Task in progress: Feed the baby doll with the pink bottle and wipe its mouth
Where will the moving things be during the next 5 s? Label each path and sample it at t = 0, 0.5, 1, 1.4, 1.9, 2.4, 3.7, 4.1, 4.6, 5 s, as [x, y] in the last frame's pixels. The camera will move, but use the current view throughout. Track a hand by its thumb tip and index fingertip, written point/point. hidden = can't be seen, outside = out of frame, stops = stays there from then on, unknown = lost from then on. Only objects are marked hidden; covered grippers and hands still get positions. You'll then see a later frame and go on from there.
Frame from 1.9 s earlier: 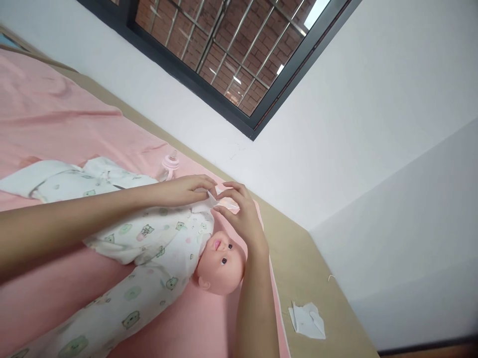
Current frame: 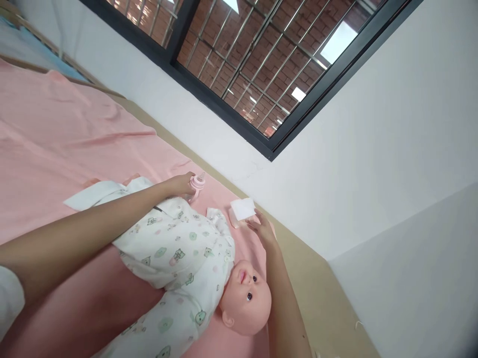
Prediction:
pink baby bottle: [195, 187] [194, 186] [204, 186] [213, 187] [234, 236] [239, 247] [285, 244] [272, 261] stops
clear bottle cap: hidden hidden hidden [269, 267] [290, 230] [269, 224] [303, 236] [285, 253] stops
right hand: [249, 219]/[253, 207] [260, 225]/[266, 217] [272, 258]/[282, 256] [267, 264]/[277, 258] [289, 234]/[299, 217] [274, 241]/[275, 213] [277, 243]/[310, 227] [273, 262]/[291, 249] stops

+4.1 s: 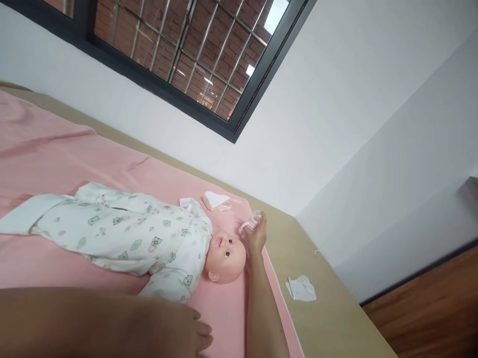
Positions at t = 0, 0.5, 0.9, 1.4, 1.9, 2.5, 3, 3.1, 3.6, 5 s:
right hand: [248, 226]/[261, 212] [249, 227]/[263, 213] [250, 227]/[262, 213] [253, 232]/[264, 212] [254, 236]/[266, 215] [233, 259]/[241, 247] [232, 261]/[240, 247] [232, 262]/[239, 247] [238, 260]/[240, 248] [236, 252]/[247, 243]

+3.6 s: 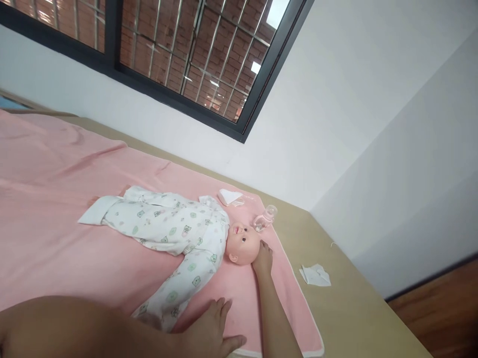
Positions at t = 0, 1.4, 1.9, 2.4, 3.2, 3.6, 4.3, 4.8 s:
pink baby bottle: [262, 221] [262, 221] [262, 221] [261, 221] [254, 199] [235, 189] [230, 192] [230, 193]
clear bottle cap: [270, 212] [270, 212] [270, 212] [272, 212] [271, 196] [252, 184] [245, 188] [244, 190]
right hand: [254, 250]/[255, 240] [252, 243]/[261, 235] [271, 234]/[279, 230] [263, 211]/[274, 210] [266, 191]/[272, 189] [248, 183]/[253, 175] [239, 186]/[244, 178] [238, 190]/[242, 180]

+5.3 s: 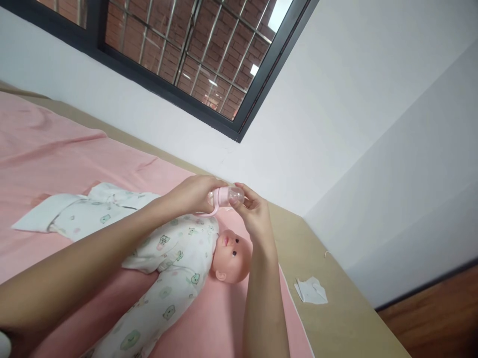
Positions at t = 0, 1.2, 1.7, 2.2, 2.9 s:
pink baby bottle: [219, 197] [216, 198] [204, 187] [183, 177] [177, 185]
clear bottle cap: [236, 196] [235, 195] [262, 194] hidden hidden
left hand: [209, 201]/[224, 199] [204, 204]/[220, 200] [199, 194]/[206, 185] [190, 186]/[185, 170] [174, 189]/[174, 178]
right hand: [228, 196]/[233, 183] [228, 196]/[232, 184] [258, 194]/[264, 185] unknown

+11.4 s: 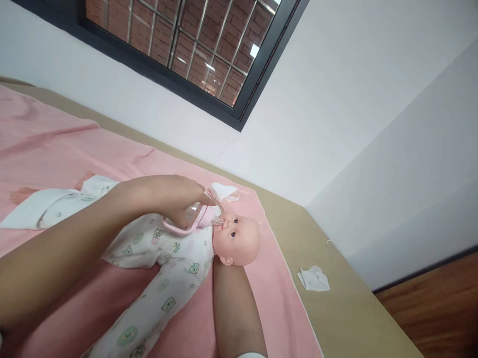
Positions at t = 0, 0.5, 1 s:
right hand: [226, 241]/[226, 236] [237, 259]/[235, 255] [213, 226]/[214, 219]

